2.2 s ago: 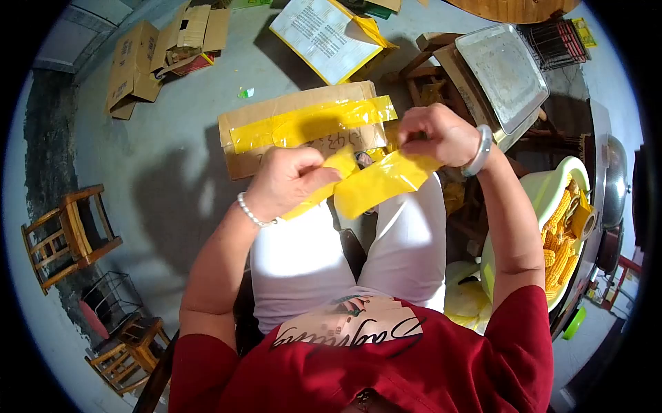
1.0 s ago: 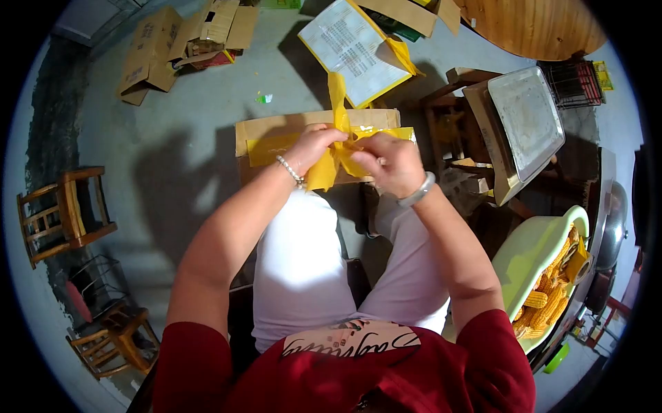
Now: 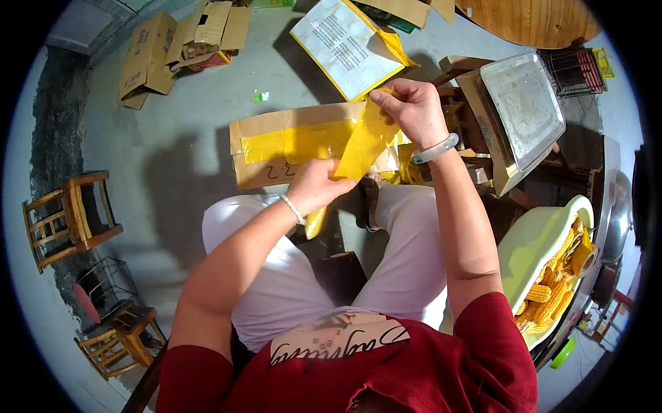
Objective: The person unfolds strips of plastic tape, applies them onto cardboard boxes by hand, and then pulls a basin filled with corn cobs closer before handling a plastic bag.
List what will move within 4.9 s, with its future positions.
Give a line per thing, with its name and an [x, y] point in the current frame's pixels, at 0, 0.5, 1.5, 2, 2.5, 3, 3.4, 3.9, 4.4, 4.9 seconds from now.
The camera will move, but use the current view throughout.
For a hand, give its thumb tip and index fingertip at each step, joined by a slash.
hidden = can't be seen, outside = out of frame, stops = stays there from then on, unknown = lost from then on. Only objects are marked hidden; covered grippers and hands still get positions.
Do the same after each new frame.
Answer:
long yellow tape strip: [362, 148] [351, 166] [341, 173] [342, 155] [321, 139] [316, 135] stops
short yellow tape strip: [316, 220] [319, 245] [326, 233] [333, 236] [336, 221] [336, 215] [337, 212] [337, 215] [338, 215] [335, 210]
left hand: [351, 183]/[349, 177] [326, 208]/[330, 209] [343, 197]/[339, 185] [342, 199]/[340, 195] [331, 187]/[325, 185] stops
right hand: [374, 95]/[379, 102] [373, 93]/[379, 96] [324, 139]/[331, 139] [347, 103]/[343, 102] [320, 96]/[309, 91] [308, 98]/[311, 98] [308, 98]/[307, 97] [310, 98]/[308, 96] [316, 99]/[314, 96] [324, 84]/[328, 79]

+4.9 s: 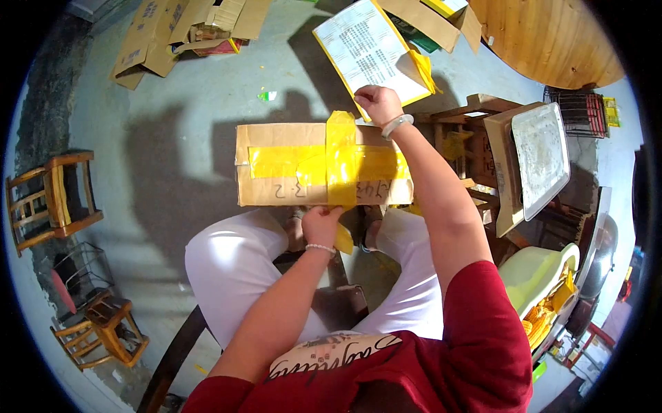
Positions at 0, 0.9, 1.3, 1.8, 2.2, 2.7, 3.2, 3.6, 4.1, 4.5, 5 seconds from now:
left hand: [341, 209]/[332, 213] [341, 207]/[333, 213] [340, 207]/[333, 214] [341, 207]/[334, 212] [342, 206]/[334, 211] [341, 207]/[334, 212] [337, 203]/[334, 204] [333, 202]/[331, 201] [333, 201]/[330, 199] [342, 211]/[341, 211] [361, 221]/[358, 222]
right hand: [351, 102]/[355, 96] [340, 137]/[337, 120] [331, 134]/[324, 110] [330, 134]/[331, 126] [320, 130]/[325, 121] [320, 130]/[327, 126] [342, 170]/[350, 154] [352, 200]/[339, 178] [395, 175]/[418, 157] [388, 181]/[399, 160] [395, 162]/[411, 149]

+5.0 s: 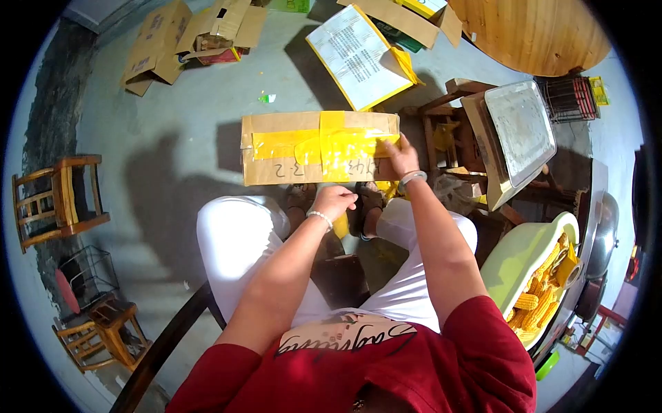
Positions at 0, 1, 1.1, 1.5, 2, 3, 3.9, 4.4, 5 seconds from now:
short yellow tape strip: [340, 224] [338, 194] [337, 194] [335, 194] [341, 198] [339, 198] [349, 201] [361, 205] [368, 210]
left hand: [355, 197]/[352, 199] [332, 160]/[331, 155] [332, 160]/[331, 155] [331, 161]/[333, 158] [334, 167]/[335, 165] [334, 168]/[336, 166] [346, 166]/[346, 164] [276, 162]/[261, 143] [274, 161]/[261, 145]
right hand: [383, 143]/[398, 133] [381, 132]/[374, 130] [364, 126]/[357, 125] [353, 118]/[345, 118] [331, 101]/[324, 102] [345, 109]/[339, 110] [356, 188]/[355, 184] [365, 196]/[366, 191] [373, 198]/[373, 191]

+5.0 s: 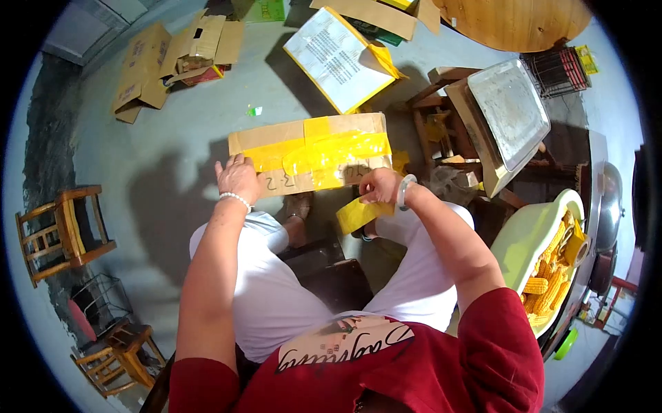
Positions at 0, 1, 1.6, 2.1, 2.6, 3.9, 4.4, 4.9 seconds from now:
brown cardboard box with handwritten numbers: [310, 154] [330, 147] [343, 145] stops
short yellow tape strip: [362, 213] [399, 188] [418, 178] [412, 165] [409, 149] [404, 150] [413, 137] [420, 126]
left hand: [263, 176]/[248, 161] [374, 155]/[382, 146] [402, 168]/[401, 158] [400, 158]/[399, 155] [385, 150]/[383, 148] [375, 139]/[370, 144] [378, 122]/[376, 130] [387, 111]/[386, 110]
right hand: [365, 200]/[365, 193] [407, 186]/[404, 162] [426, 172]/[427, 171] [430, 170]/[426, 169] [440, 151]/[441, 152] [434, 165]/[436, 166] [445, 149]/[450, 153] [447, 145]/[445, 143]

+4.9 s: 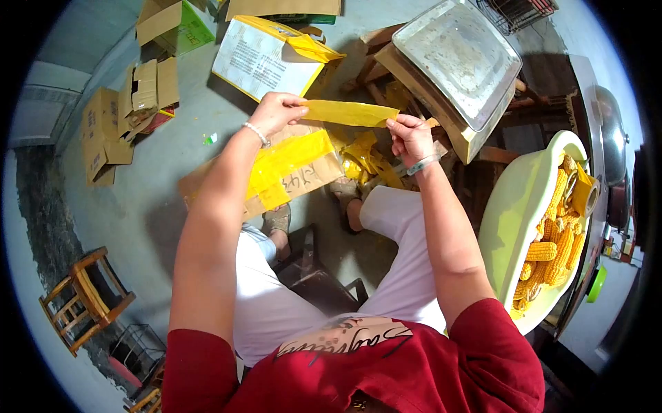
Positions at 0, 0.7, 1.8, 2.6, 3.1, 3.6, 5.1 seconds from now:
brown cardboard box with handwritten numbers: [261, 173] [261, 173] [261, 173] [261, 173] [261, 173] [258, 163] [231, 177]
short yellow tape strip: [350, 113] [333, 119] [328, 136] stops
left hand: [307, 109]/[308, 108] [313, 92]/[315, 97] [318, 103]/[316, 105] [313, 107]/[312, 106] [317, 108]/[315, 115] [304, 110]/[298, 120] [305, 117]/[304, 119]
right hand: [389, 123]/[387, 121] [363, 142]/[361, 148] [346, 162]/[343, 159] [345, 167]/[343, 157] [343, 180]/[338, 146] [336, 169]/[339, 151] [314, 132]/[319, 113]

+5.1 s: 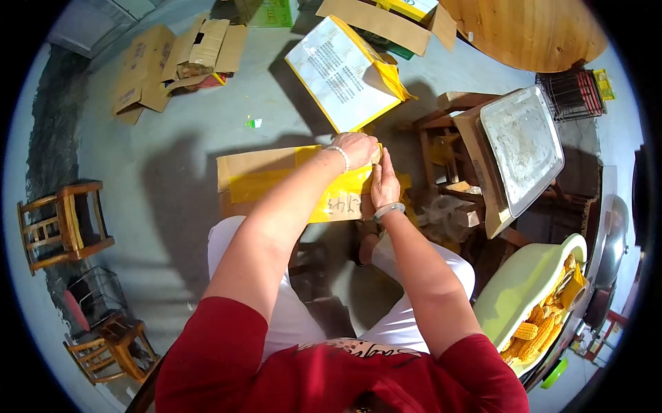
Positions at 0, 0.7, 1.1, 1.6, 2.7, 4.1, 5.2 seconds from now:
left hand: [373, 147]/[369, 147] [361, 153]/[361, 138] [284, 191]/[278, 165] [303, 196]/[302, 168] [320, 250]/[326, 241] [282, 229]/[270, 203] [283, 236]/[278, 209]

